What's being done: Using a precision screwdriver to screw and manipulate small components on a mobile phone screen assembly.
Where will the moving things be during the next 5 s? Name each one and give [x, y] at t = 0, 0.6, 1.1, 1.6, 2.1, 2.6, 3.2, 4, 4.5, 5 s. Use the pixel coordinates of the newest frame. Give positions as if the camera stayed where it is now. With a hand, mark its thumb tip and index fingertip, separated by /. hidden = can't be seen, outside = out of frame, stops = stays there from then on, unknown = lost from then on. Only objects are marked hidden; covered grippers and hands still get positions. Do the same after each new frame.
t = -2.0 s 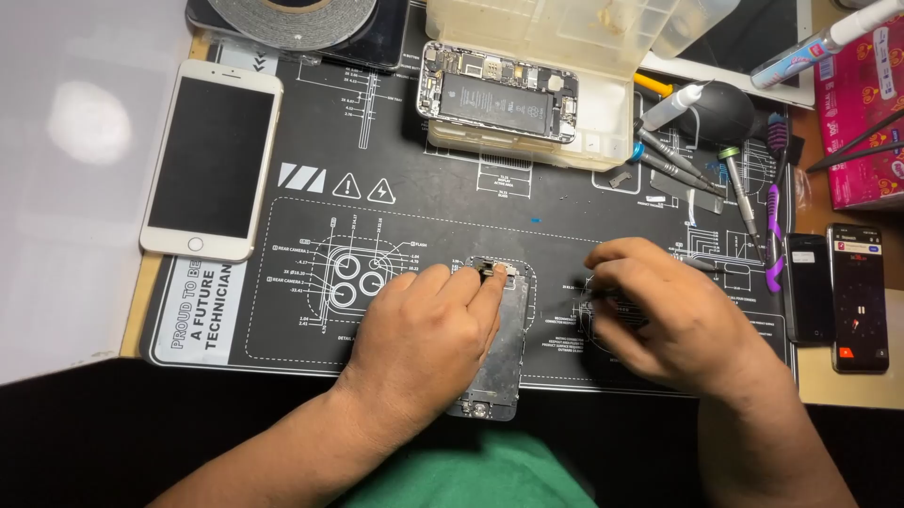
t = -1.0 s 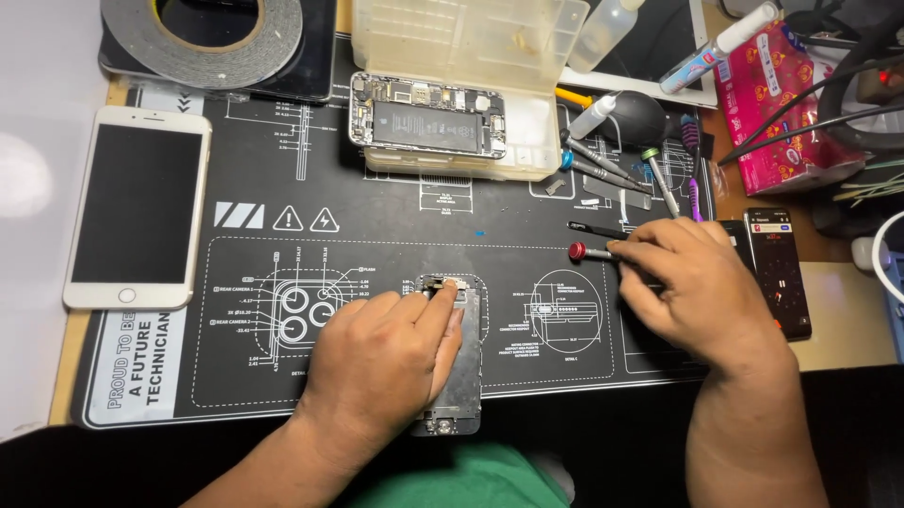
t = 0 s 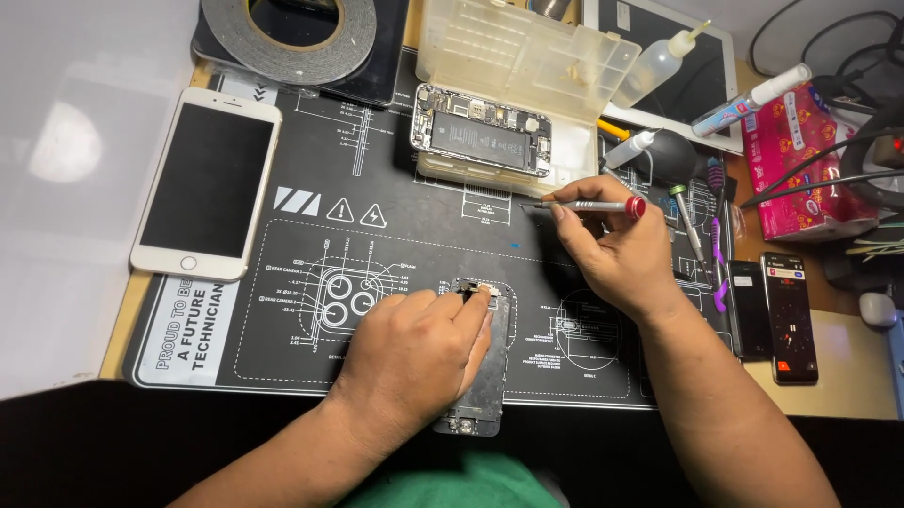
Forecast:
red-capped precision screwdriver: [593, 206] [594, 283] [566, 275] [571, 275] [574, 277] [572, 279] [573, 280] [583, 277] [582, 263] [574, 263]
right hand: [558, 209]/[557, 207] [562, 287]/[566, 297] [541, 276]/[548, 286] [542, 276]/[550, 286] [543, 277]/[550, 287] [540, 281]/[546, 288] [540, 282]/[546, 289] [554, 277]/[557, 283] [548, 267]/[550, 272] [541, 266]/[539, 274]

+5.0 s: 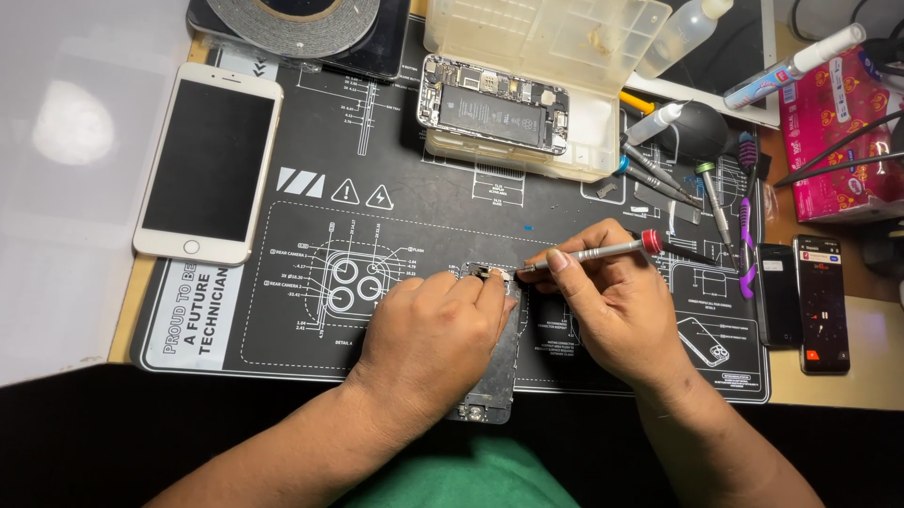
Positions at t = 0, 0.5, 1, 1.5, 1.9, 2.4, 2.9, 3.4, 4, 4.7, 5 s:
red-capped precision screwdriver: [589, 254] [592, 250] [588, 246] [585, 259] [553, 263] [540, 256] [545, 261] [545, 259] [547, 248] [644, 208] [650, 195]
left hand: [507, 293]/[489, 296] [509, 296]/[490, 290] [508, 295]/[487, 299] [506, 296]/[488, 296] [501, 298]/[493, 281] [505, 301]/[492, 294] [509, 314]/[494, 274] [508, 319]/[492, 275] [506, 322]/[492, 277] [512, 331]/[495, 276] [511, 336]/[498, 282]
right hand: [553, 254]/[552, 262] [558, 253]/[562, 259] [553, 247]/[560, 256] [545, 262]/[542, 265] [526, 281]/[530, 265] [524, 270]/[567, 233] [556, 266]/[564, 241] [538, 271]/[557, 237] [533, 264]/[578, 217] [609, 218]/[663, 156] [627, 194]/[634, 190]

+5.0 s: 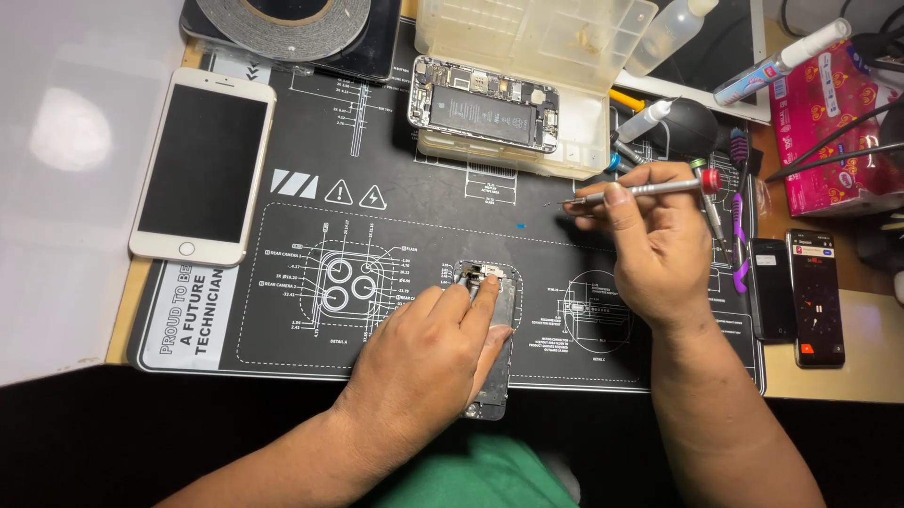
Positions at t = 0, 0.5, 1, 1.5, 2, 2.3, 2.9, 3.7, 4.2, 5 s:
red-capped precision screwdriver: [640, 190] [626, 189] [633, 226] [582, 267] [581, 268] [581, 269] [579, 270] [589, 267] [584, 273] [538, 266]
left hand: [506, 332]/[492, 279] [503, 331]/[490, 275] [505, 329]/[493, 274] [496, 310]/[493, 277] [487, 303]/[494, 277] [487, 301]/[492, 280] [486, 302]/[491, 276] [491, 301]/[488, 271] [491, 301]/[487, 273] [488, 291]/[478, 298]
right hand: [617, 190]/[624, 186] [597, 192]/[606, 190] [603, 224]/[612, 225] [558, 263]/[566, 269] [556, 263]/[562, 269] [555, 266]/[561, 271] [553, 269]/[560, 270] [562, 261]/[568, 265] [554, 267]/[564, 268] [547, 279]/[567, 233]

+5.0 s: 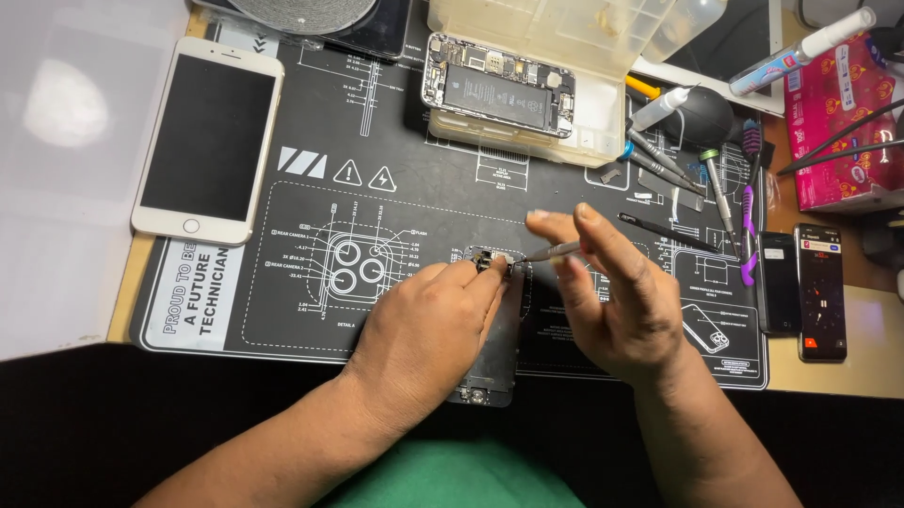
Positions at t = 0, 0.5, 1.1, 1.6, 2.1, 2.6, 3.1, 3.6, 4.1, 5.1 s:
red-capped precision screwdriver: [555, 251] [551, 246] [553, 244] [561, 239] [647, 198] [648, 201] [586, 226] [576, 225] [570, 238] [512, 239]
left hand: [499, 277]/[488, 284] [494, 283]/[496, 261] [501, 287]/[497, 257] [501, 285]/[498, 258] [503, 289]/[499, 259] [499, 289]/[498, 259] [496, 283]/[492, 267] [493, 288]/[496, 262] [490, 281]/[488, 283] [494, 291]/[482, 295]
right hand: [563, 265]/[588, 218] [562, 249]/[570, 200] [564, 241]/[588, 202] [547, 259]/[599, 201] [626, 194]/[645, 190] [624, 198]/[644, 192] [563, 223]/[561, 231] [546, 221]/[545, 235] [530, 240]/[536, 247] [511, 246]/[527, 214]

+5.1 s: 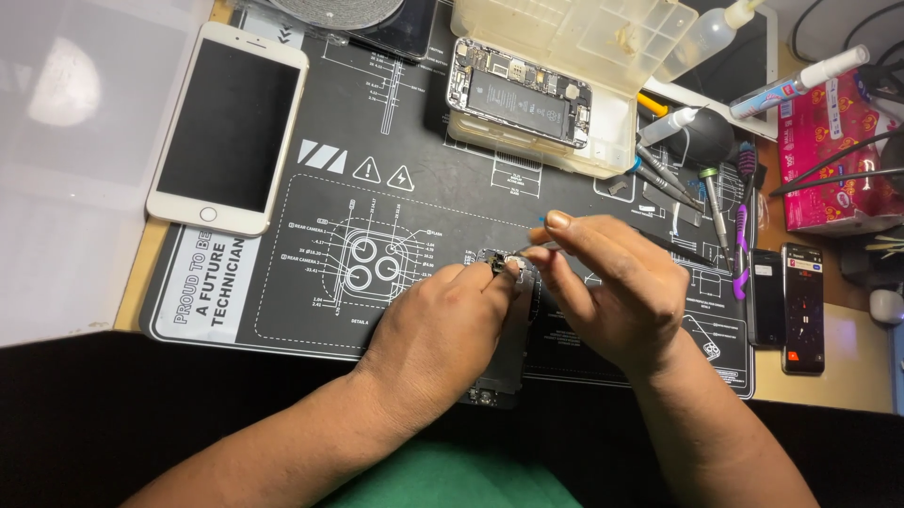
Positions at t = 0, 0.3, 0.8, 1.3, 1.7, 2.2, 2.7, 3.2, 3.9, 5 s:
red-capped precision screwdriver: [538, 244] [546, 245] [550, 239] [547, 233] [547, 232] [717, 239] [678, 253] [602, 270] [645, 278] [539, 357]
phone screen assembly: [508, 336] [509, 336] [507, 334] [509, 334] [509, 334] [511, 334] [498, 329] [501, 328] [477, 217] [477, 222]
left hand: [507, 295]/[493, 298] [512, 288]/[491, 301] [509, 287]/[492, 292] [507, 288]/[490, 294] [508, 287]/[489, 299] [516, 303]/[521, 273] [499, 278]/[496, 255] [502, 258]/[498, 253] [420, 144]/[428, 152] [491, 310]/[493, 306]
right hand: [535, 252]/[556, 221] [534, 253]/[558, 218] [536, 239]/[564, 201] [538, 229]/[560, 192] [543, 233]/[564, 194] [708, 235]/[895, 205] [658, 279]/[652, 264] [613, 286]/[612, 267] [642, 286]/[645, 273] [539, 321]/[517, 289]

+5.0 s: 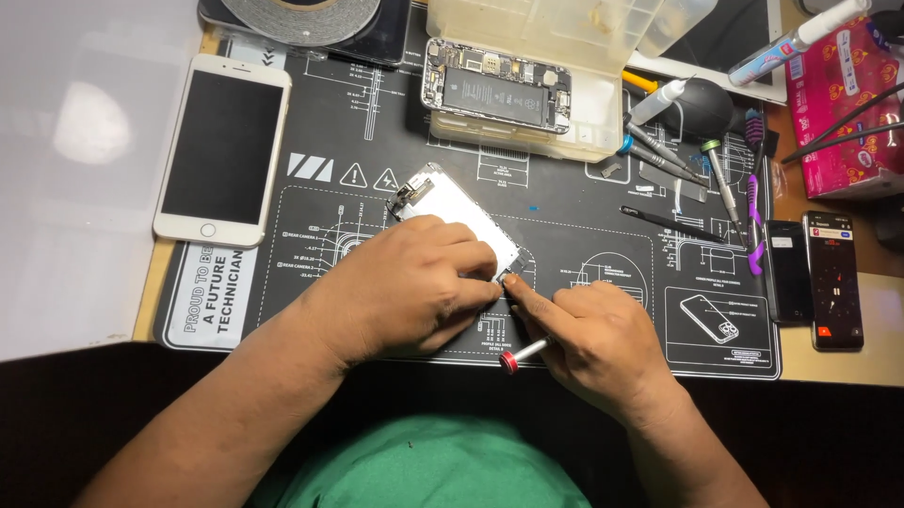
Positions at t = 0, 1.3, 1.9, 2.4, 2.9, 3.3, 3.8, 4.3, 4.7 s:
red-capped precision screwdriver: [534, 349] [587, 296] [719, 193] [685, 187] [643, 193] [648, 179] [557, 264] [534, 254] [532, 254]
phone screen assembly: [460, 219] [470, 219] [468, 218] [480, 242] [476, 243] [466, 243] [466, 233] [452, 217] [452, 217]
left hand: [480, 304]/[482, 300] [494, 298]/[487, 288] [496, 309]/[506, 292] [457, 241]/[477, 219] [460, 240]/[475, 228] [461, 245]/[473, 232] [460, 279]/[438, 279] [476, 304]/[461, 301] [482, 303]/[476, 303]
right hand: [533, 312]/[507, 282] [578, 284]/[584, 258] [712, 195]/[695, 172] [638, 181]/[631, 169] [627, 189]/[624, 183] [629, 202]/[618, 203] [545, 282]/[523, 275] [510, 283]/[521, 285] [503, 279]/[538, 285]

